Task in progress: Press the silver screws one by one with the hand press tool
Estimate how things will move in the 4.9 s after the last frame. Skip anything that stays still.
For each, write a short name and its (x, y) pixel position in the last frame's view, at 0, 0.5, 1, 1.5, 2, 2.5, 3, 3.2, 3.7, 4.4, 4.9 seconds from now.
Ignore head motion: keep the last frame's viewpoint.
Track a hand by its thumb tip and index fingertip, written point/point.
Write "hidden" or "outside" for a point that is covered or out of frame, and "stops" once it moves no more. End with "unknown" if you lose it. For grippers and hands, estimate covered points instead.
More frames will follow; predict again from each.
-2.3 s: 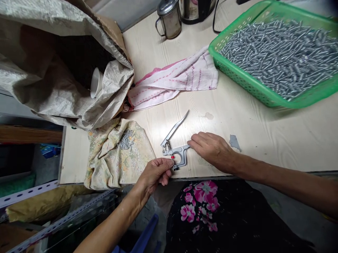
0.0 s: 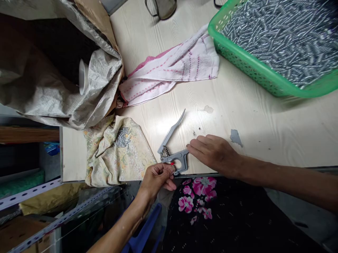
gray metal hand press tool: (180, 155) (181, 154) (182, 155) (182, 155) (181, 155) (186, 151) (185, 142) (185, 140) (178, 147) (176, 146) (174, 145)
left hand: (179, 167)/(174, 172) (180, 167)/(174, 173) (181, 167)/(175, 171) (183, 168)/(176, 171) (178, 167)/(174, 172) (190, 153)/(185, 131) (190, 142)/(185, 133) (189, 140)/(185, 137) (164, 143)/(158, 132) (164, 156)/(162, 160) unknown
right hand: (195, 145)/(193, 151) (197, 146)/(197, 152) (196, 148)/(196, 150) (193, 154)/(181, 133) (193, 150)/(190, 138) (196, 151)/(189, 137) (193, 137)/(195, 131) (190, 135)/(193, 134) (191, 148)/(183, 128) (185, 145)/(185, 143) (183, 140)/(183, 141)

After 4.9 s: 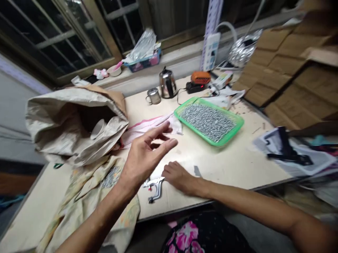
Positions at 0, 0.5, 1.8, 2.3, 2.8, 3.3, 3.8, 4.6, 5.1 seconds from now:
gray metal hand press tool: (158, 181) (159, 183) (158, 184) (158, 184) (159, 185) (160, 186) (160, 187) (160, 187) (165, 181)
small silver screw: hidden hidden (149, 195) (151, 196) (153, 199) (154, 200) (154, 202) (154, 202) hidden
left hand: (173, 142)/(170, 133) (110, 171)/(113, 170) (148, 195)/(148, 197) (151, 196)/(151, 199) (155, 197)/(152, 205) (155, 199)/(153, 206) (156, 198)/(154, 206) (155, 197)/(153, 200) (168, 181)/(164, 172)
right hand: (165, 177)/(166, 179) (168, 178)/(167, 181) (167, 177)/(167, 179) (167, 177)/(167, 180) (166, 177)/(168, 181) (169, 177)/(168, 182) (167, 183)/(165, 177) (168, 182)/(166, 171) (168, 181)/(169, 172)

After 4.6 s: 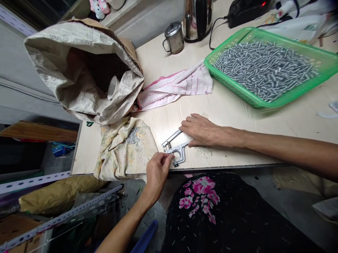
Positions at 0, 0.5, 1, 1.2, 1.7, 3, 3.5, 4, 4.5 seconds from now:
gray metal hand press tool: (179, 148) (185, 143) (184, 144) (178, 148) (178, 148) (183, 139) (180, 137) (177, 137) (179, 139)
left hand: (174, 155)/(173, 157) (188, 143)/(184, 135) (185, 143)/(181, 133) (169, 148)/(166, 148) (169, 156)/(166, 162) (220, 89)/(221, 59) (145, 140)/(146, 138) (209, 152)/(199, 133) (141, 136)/(143, 134)
right hand: (187, 144)/(187, 134) (188, 143)/(189, 134) (188, 146)/(186, 132) (189, 146)/(185, 133) (185, 146)/(188, 147) (189, 132)/(189, 134) (193, 134)/(190, 136) (180, 118)/(183, 121) (185, 134)/(185, 132)

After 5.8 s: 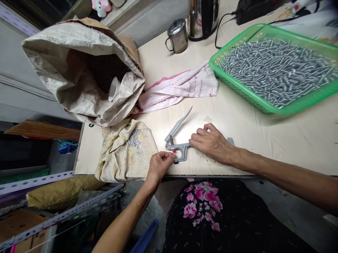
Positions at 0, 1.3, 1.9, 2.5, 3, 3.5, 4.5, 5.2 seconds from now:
gray metal hand press tool: (183, 146) (192, 143) (182, 148) (182, 151) (185, 148) (183, 152) stops
left hand: (177, 155)/(174, 158) (193, 144)/(193, 131) (210, 159)/(207, 142) (175, 154)/(169, 158) (193, 127)/(188, 111) (130, 142)/(133, 142) (175, 159)/(173, 160) (178, 159)/(174, 163)
right hand: (194, 140)/(195, 144) (200, 140)/(199, 132) (197, 132)/(198, 128) (195, 150)/(197, 146) (195, 150)/(196, 149) (194, 150)/(198, 152) (199, 148)/(199, 155) (196, 149)/(197, 149)

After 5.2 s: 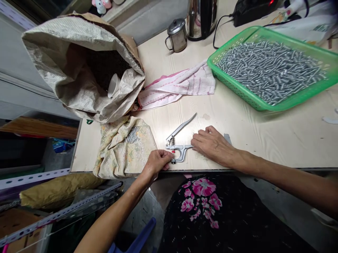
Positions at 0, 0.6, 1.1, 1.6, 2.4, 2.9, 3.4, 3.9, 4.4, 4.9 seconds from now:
gray metal hand press tool: (182, 148) (182, 147) (188, 143) (190, 144) (179, 152) (179, 154) (181, 153) (181, 153) (181, 153) (182, 149)
small silver screw: hidden hidden hidden hidden hidden hidden hidden (148, 140) (129, 149) (169, 158)
left hand: (176, 155)/(173, 159) (175, 155)/(173, 159) (192, 147)/(191, 129) (194, 147)/(190, 142) (219, 173)/(207, 152) (219, 177)/(207, 155) (136, 141)/(139, 140) (147, 141)/(149, 141) (132, 149)/(132, 149) (171, 159)/(169, 160)
right hand: (194, 145)/(195, 145) (193, 147)/(188, 134) (197, 146)/(194, 132) (196, 142)/(198, 144) (179, 148)/(179, 149) (169, 151)/(171, 153) (215, 121)/(208, 112) (150, 143)/(151, 140) (136, 146)/(130, 142) (193, 149)/(192, 148)

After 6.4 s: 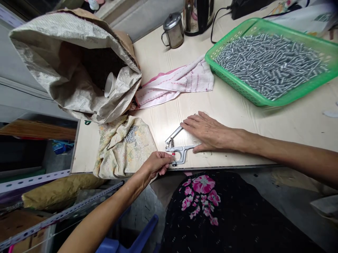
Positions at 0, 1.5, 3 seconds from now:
left hand: (178, 158)/(173, 161) (196, 153)/(192, 138) (145, 147)/(147, 145)
right hand: (192, 150)/(181, 128) (192, 140)/(192, 131) (214, 109)/(207, 110)

